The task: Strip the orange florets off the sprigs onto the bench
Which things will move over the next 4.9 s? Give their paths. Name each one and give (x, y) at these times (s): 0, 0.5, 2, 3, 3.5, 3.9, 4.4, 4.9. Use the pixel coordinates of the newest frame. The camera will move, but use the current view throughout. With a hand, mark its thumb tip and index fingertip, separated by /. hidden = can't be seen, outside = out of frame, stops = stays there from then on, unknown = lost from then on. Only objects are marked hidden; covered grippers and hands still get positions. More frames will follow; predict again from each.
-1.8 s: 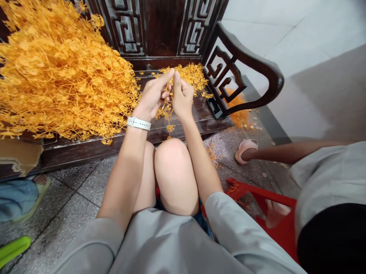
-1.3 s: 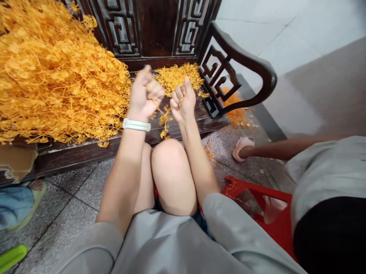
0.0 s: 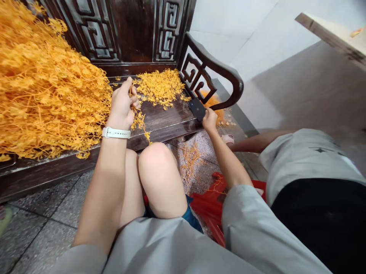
orange floret sprig: (139, 118) (140, 114) (144, 93) (155, 95) (133, 92) (125, 80) (156, 84) (147, 100)
right hand: (208, 111)/(205, 108) (199, 111)/(198, 110) (145, 85)/(146, 94) (156, 76)/(155, 97) (183, 49)/(168, 63) (169, 74)/(154, 84) (158, 78)/(152, 85) (155, 79)/(152, 92)

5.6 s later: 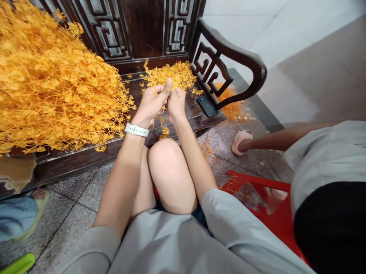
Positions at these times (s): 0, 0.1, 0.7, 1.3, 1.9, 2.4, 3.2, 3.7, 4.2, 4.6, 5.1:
orange floret sprig: (160, 103) (158, 99) (146, 103) (161, 99) (152, 108) (145, 102) (163, 111) (158, 99) (175, 104) (174, 107) (175, 110)
left hand: (176, 79)/(163, 96) (172, 74)/(160, 94) (134, 60)/(143, 85) (172, 85)/(165, 100) (148, 64)/(148, 86) (142, 56)/(151, 81) (165, 94)/(159, 95) (157, 84)/(150, 88) (181, 103)/(176, 101) (177, 98)/(175, 101) (181, 98)/(177, 100)
right hand: (172, 75)/(164, 92) (173, 72)/(164, 91) (186, 55)/(178, 77) (177, 71)/(169, 86) (191, 67)/(181, 95) (176, 75)/(170, 84) (173, 96)/(165, 99) (179, 94)/(174, 97) (182, 94)/(175, 100) (186, 97)/(176, 101) unknown

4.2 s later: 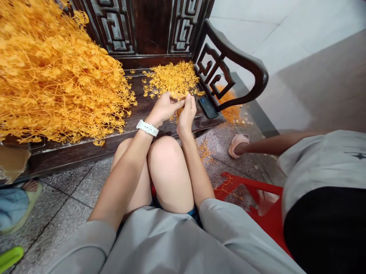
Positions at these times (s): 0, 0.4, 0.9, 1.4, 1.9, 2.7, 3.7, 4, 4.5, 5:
orange floret sprig: (178, 103) (177, 106) (178, 109) (165, 110) (155, 96) (157, 89) (179, 90) (191, 99) (174, 96) (173, 100)
left hand: (184, 102)/(179, 100) (180, 97)/(179, 100) (184, 97)/(181, 99) (173, 85)/(168, 90) (150, 70)/(157, 76) (153, 62)/(160, 77) (178, 87)/(174, 90) (180, 87)/(177, 94) (173, 92)/(175, 95) unknown

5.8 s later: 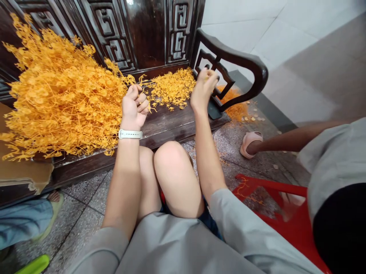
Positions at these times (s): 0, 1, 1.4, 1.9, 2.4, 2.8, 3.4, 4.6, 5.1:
orange floret sprig: (130, 82) (160, 103) (162, 91) (135, 93) (133, 84) (137, 82) (168, 100) (140, 94) (151, 96)
left hand: (139, 77)/(142, 92) (165, 92)/(158, 106) (157, 86)/(153, 95) unknown

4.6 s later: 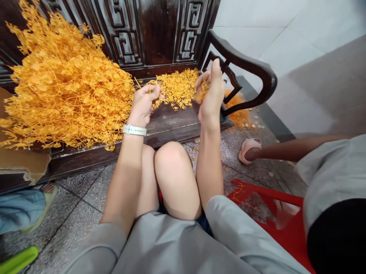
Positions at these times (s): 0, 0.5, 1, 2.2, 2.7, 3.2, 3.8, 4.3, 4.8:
orange floret sprig: (148, 90) (159, 93) (149, 86) (163, 95) (153, 90) (169, 113) (165, 98) (231, 144) hidden
left hand: (160, 84)/(159, 90) (167, 92)/(163, 98) (149, 76)/(153, 83) (166, 91)/(164, 92) (169, 92)/(172, 95) (163, 130)/(164, 133) (140, 109)/(142, 99) unknown

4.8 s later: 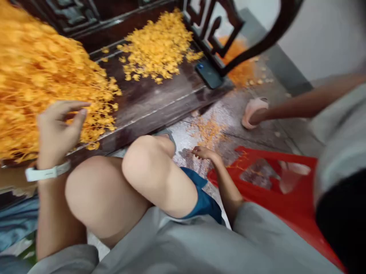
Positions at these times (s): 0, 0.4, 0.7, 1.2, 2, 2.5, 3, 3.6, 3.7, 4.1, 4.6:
orange floret sprig: hidden hidden (97, 90) (99, 86) (109, 81) (101, 100) (82, 120) (106, 67) (104, 62) (104, 52) (121, 104)
left hand: (89, 114)/(92, 106) (73, 109)/(77, 106) (83, 96)/(61, 76) (91, 100)/(62, 78) (94, 103)/(62, 81) (94, 107)/(58, 83) (86, 107)/(58, 84) (95, 112)/(59, 84) (97, 112)/(61, 86) (90, 110)/(64, 93) (78, 92)/(56, 82)
right hand: (189, 151)/(195, 155) (108, 97)/(115, 95) (102, 91)/(103, 91) (109, 83)/(112, 83) (125, 76)/(129, 76) (120, 99)/(129, 101) (106, 133)/(114, 134) (128, 62)/(132, 62) (122, 47)/(124, 48) (115, 27)/(126, 37) (150, 108)/(161, 112)

